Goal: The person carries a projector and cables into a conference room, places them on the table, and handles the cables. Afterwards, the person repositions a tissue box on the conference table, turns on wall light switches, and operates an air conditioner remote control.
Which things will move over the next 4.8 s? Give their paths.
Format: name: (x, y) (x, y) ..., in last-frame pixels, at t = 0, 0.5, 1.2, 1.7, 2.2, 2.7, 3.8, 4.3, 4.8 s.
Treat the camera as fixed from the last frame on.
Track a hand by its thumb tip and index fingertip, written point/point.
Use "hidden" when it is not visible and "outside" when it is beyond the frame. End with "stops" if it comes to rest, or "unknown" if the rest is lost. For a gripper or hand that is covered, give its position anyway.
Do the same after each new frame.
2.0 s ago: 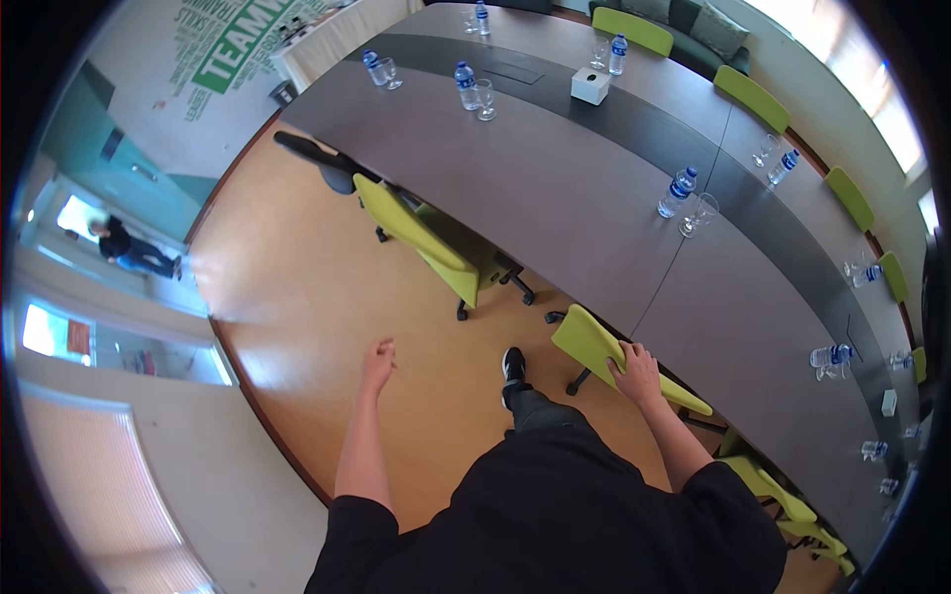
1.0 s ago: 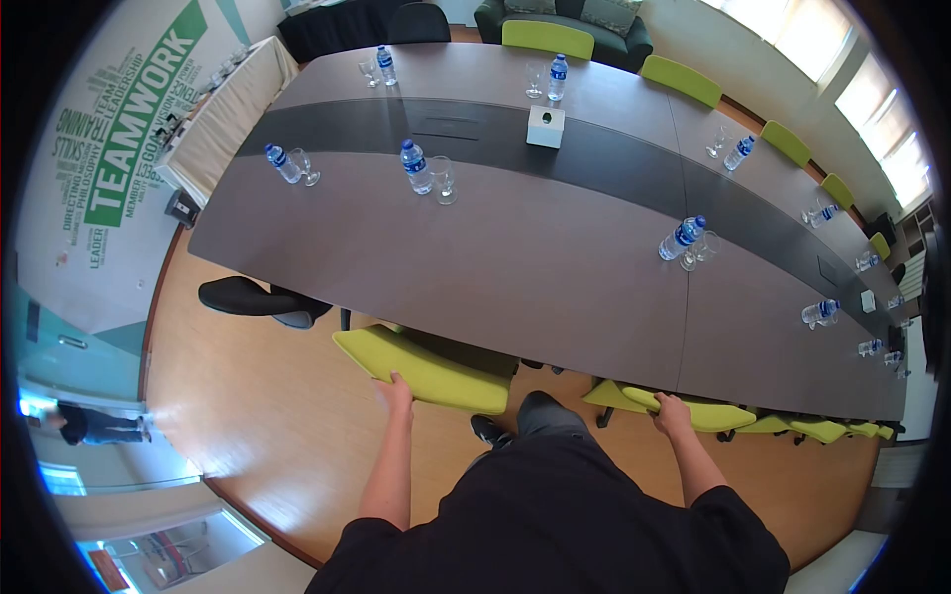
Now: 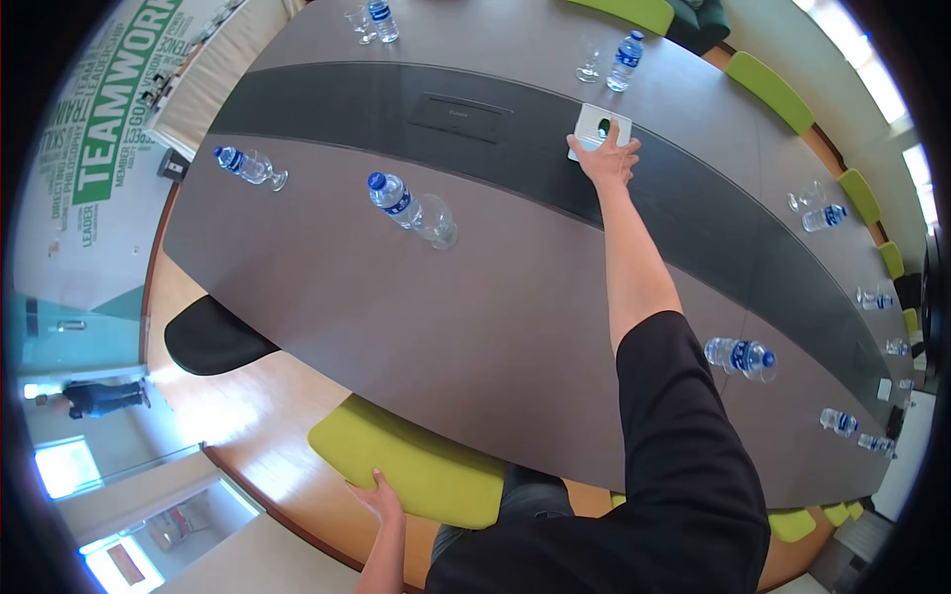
white tissue box: (600, 134) (590, 132) (567, 142) (567, 142) (567, 142) (567, 142) (567, 142) (567, 142) hidden
left hand: (376, 471)/(345, 474) (375, 471)/(344, 474) (372, 460)/(341, 463) (384, 458)/(364, 446) (371, 562)/(371, 554) (325, 539)/(327, 531) (186, 428)/(188, 424) (165, 381)/(171, 382) (148, 351)/(153, 352)
right hand: (571, 141)/(616, 121) (555, 136)/(598, 118) (521, 170)/(570, 142) (382, 491)/(369, 480) (329, 523)/(327, 519) (295, 488)/(297, 485) (162, 343)/(162, 346) (147, 280)/(148, 284) (124, 258)/(126, 261)

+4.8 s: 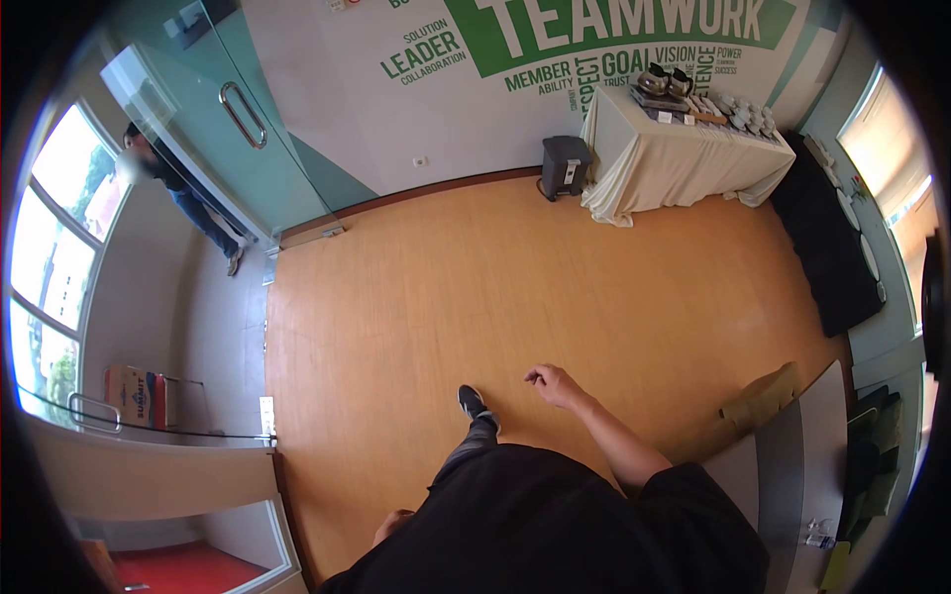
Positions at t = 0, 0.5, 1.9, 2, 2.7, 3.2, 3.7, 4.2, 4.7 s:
left hand: (416, 517)/(413, 510) (362, 286)/(363, 283) (349, 200)/(350, 204) (356, 208)/(356, 213) (361, 195)/(362, 200) (366, 205)/(368, 208) stops
right hand: (536, 377)/(528, 377) (506, 242)/(501, 241) (403, 0)/outside outside (401, 2)/outside (387, 3)/outside stops

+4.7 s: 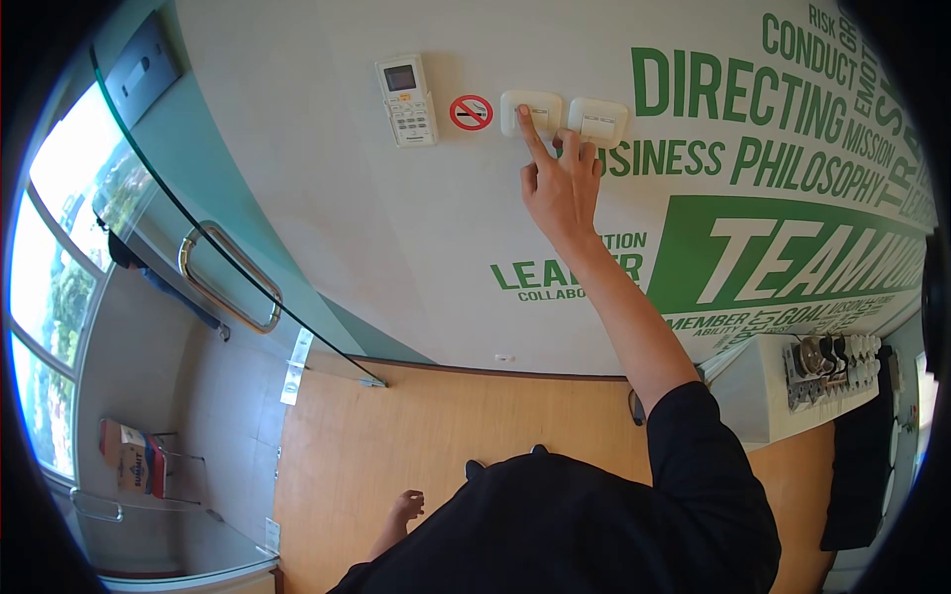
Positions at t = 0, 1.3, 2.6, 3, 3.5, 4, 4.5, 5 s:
white air conditioner remote control: (406, 99) (407, 101) (462, 232) (450, 343) (405, 546) outside hidden hidden
left hand: (424, 496)/(423, 493) (447, 164)/(374, 132) (424, 377)/(401, 354) (417, 587)/(397, 586) (606, 588)/outside outside outside outside
right hand: (542, 166)/(519, 111) (404, 82)/(426, 82) (472, 194)/(440, 219) (451, 313)/(423, 327) (401, 558)/(385, 557) outside unknown

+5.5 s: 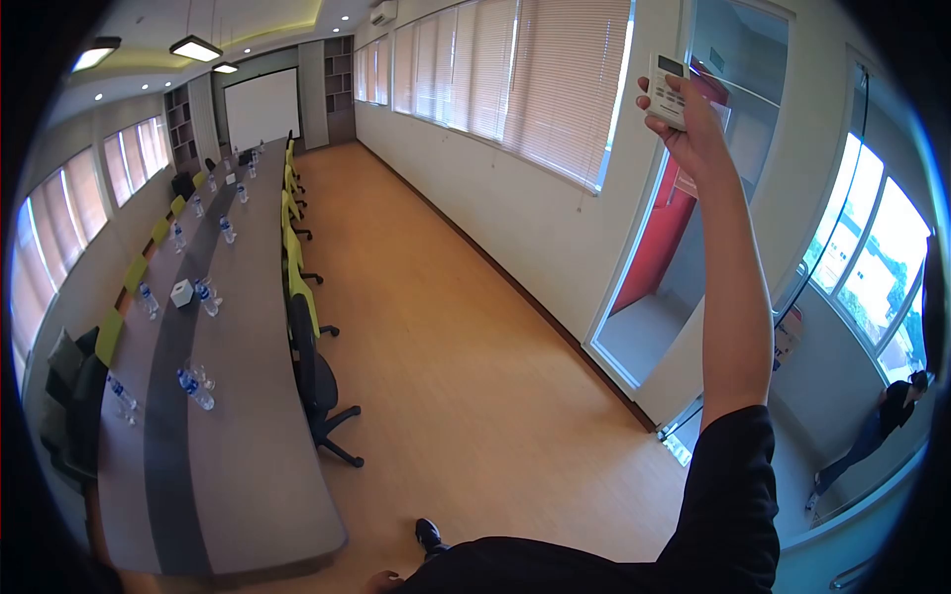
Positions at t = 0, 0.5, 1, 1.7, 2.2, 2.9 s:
white air conditioner remote control: (667, 91) (582, 56) (572, 46) (608, 34) (628, 45) (564, 122)
left hand: (406, 571)/(398, 568) (376, 517)/(373, 511) (381, 517)/(374, 514) unknown
right hand: (669, 76)/(651, 74) (578, 43)/(573, 43) (568, 40)/(564, 39) (608, 28)/(604, 28) (632, 28)/(623, 33) (565, 118)/(562, 117)

